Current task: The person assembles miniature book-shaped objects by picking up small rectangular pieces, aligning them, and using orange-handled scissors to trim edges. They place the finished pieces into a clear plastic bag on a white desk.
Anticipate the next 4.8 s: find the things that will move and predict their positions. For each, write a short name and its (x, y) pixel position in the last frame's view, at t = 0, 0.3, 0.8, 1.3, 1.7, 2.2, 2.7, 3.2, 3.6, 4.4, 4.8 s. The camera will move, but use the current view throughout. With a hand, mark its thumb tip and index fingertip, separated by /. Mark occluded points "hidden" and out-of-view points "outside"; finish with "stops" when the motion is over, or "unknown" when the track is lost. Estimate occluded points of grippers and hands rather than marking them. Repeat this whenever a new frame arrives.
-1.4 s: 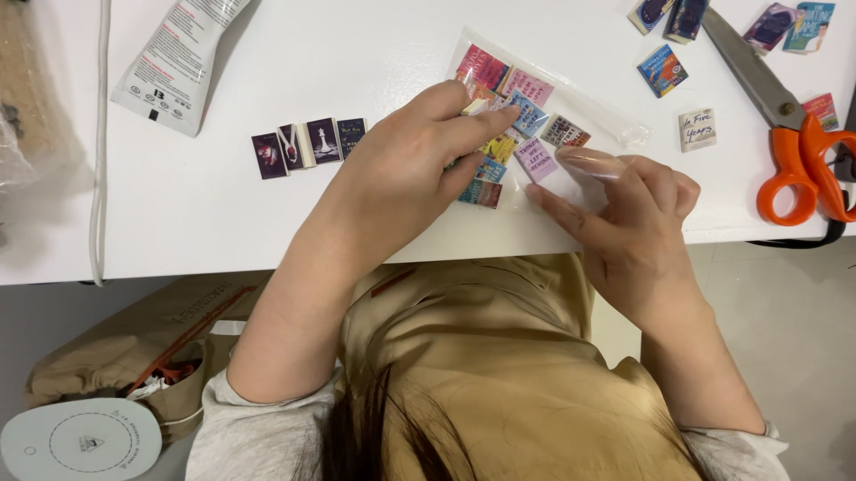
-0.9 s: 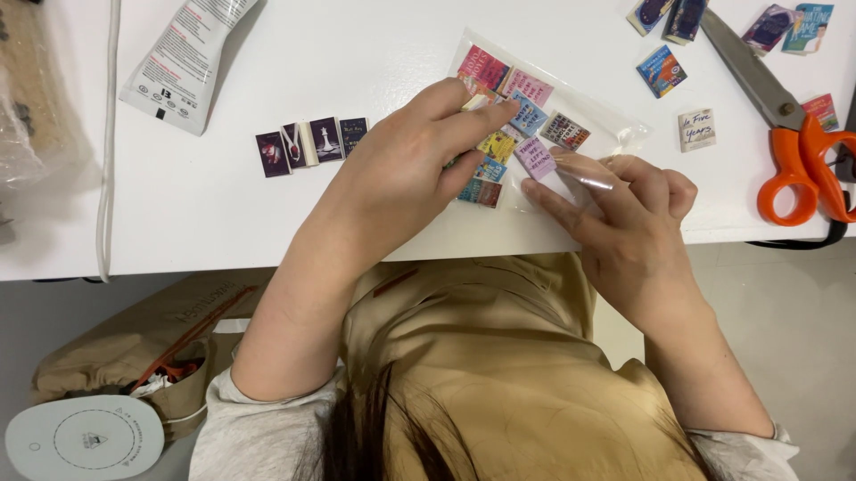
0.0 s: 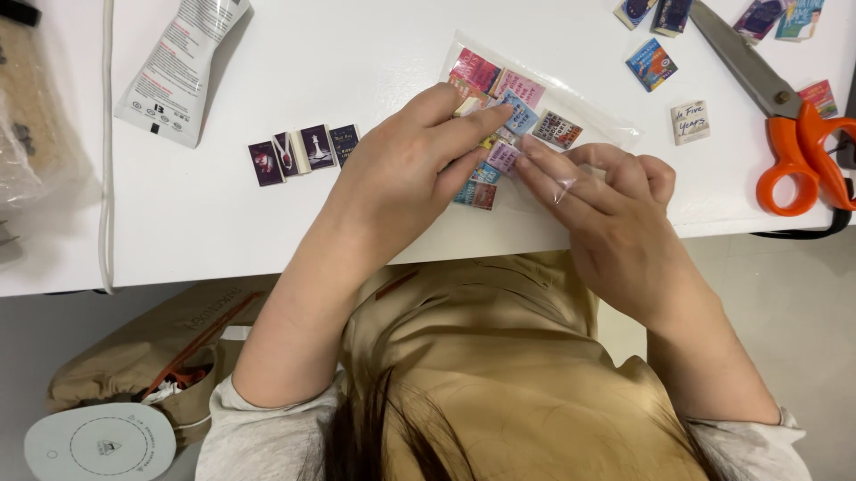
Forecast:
lilac miniature book: (504, 158) (515, 158) (515, 158) (507, 154) (507, 153) (501, 151) (504, 140) stops
brown and white patterned miniature book: (558, 131) (558, 131) (558, 131) (560, 127) (563, 133) (563, 133) (567, 125) (574, 122) (570, 118) (565, 149) (564, 150)
miniature book with cream page edges: (468, 107) (468, 105) (467, 102) (468, 105) (470, 107) (471, 105) (473, 105) (475, 105) (477, 104) (432, 140) (409, 159)
left hand: (475, 151)/(504, 112) (482, 145)/(507, 108) (486, 146)/(505, 104) (496, 156)/(507, 102) (485, 158)/(510, 103) (464, 158)/(515, 104) (477, 151)/(515, 95) (474, 153)/(511, 103) (475, 157)/(515, 102) (468, 159)/(494, 100) (427, 192)/(458, 157)
right hand: (598, 207)/(523, 166) (608, 196)/(550, 200) (631, 230)/(594, 195) (561, 247)/(568, 149) (546, 245)/(548, 168) (540, 242)/(549, 170) (547, 229)/(563, 147) (530, 238)/(560, 130) (508, 236)/(546, 118) (572, 167)/(591, 156) (581, 160)/(590, 154)

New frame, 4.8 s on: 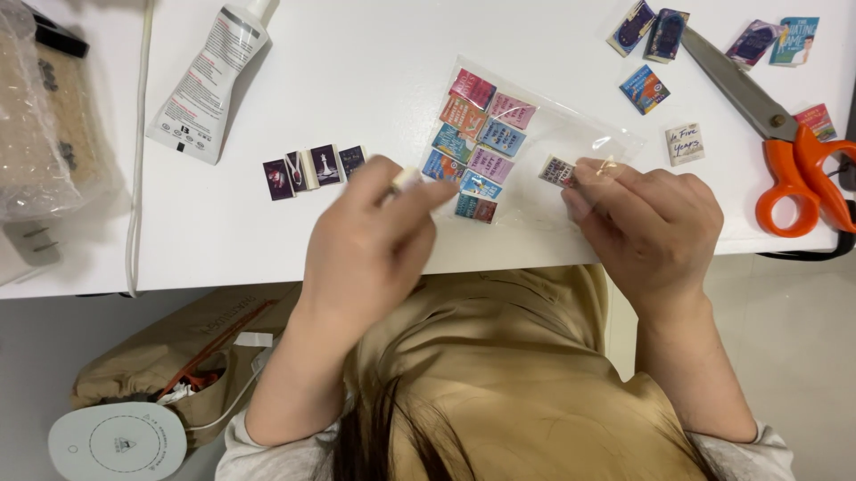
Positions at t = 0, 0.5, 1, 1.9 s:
brown and white patterned miniature book: (558, 172) (560, 172) (555, 179) (537, 185)
miniature book with cream page edges: (405, 180) (439, 190) stops
left hand: (422, 211)/(451, 179) (440, 226)/(464, 177) stops
right hand: (573, 182)/(581, 177) (570, 189)/(574, 180) (568, 193)/(576, 188) (557, 205)/(555, 200)

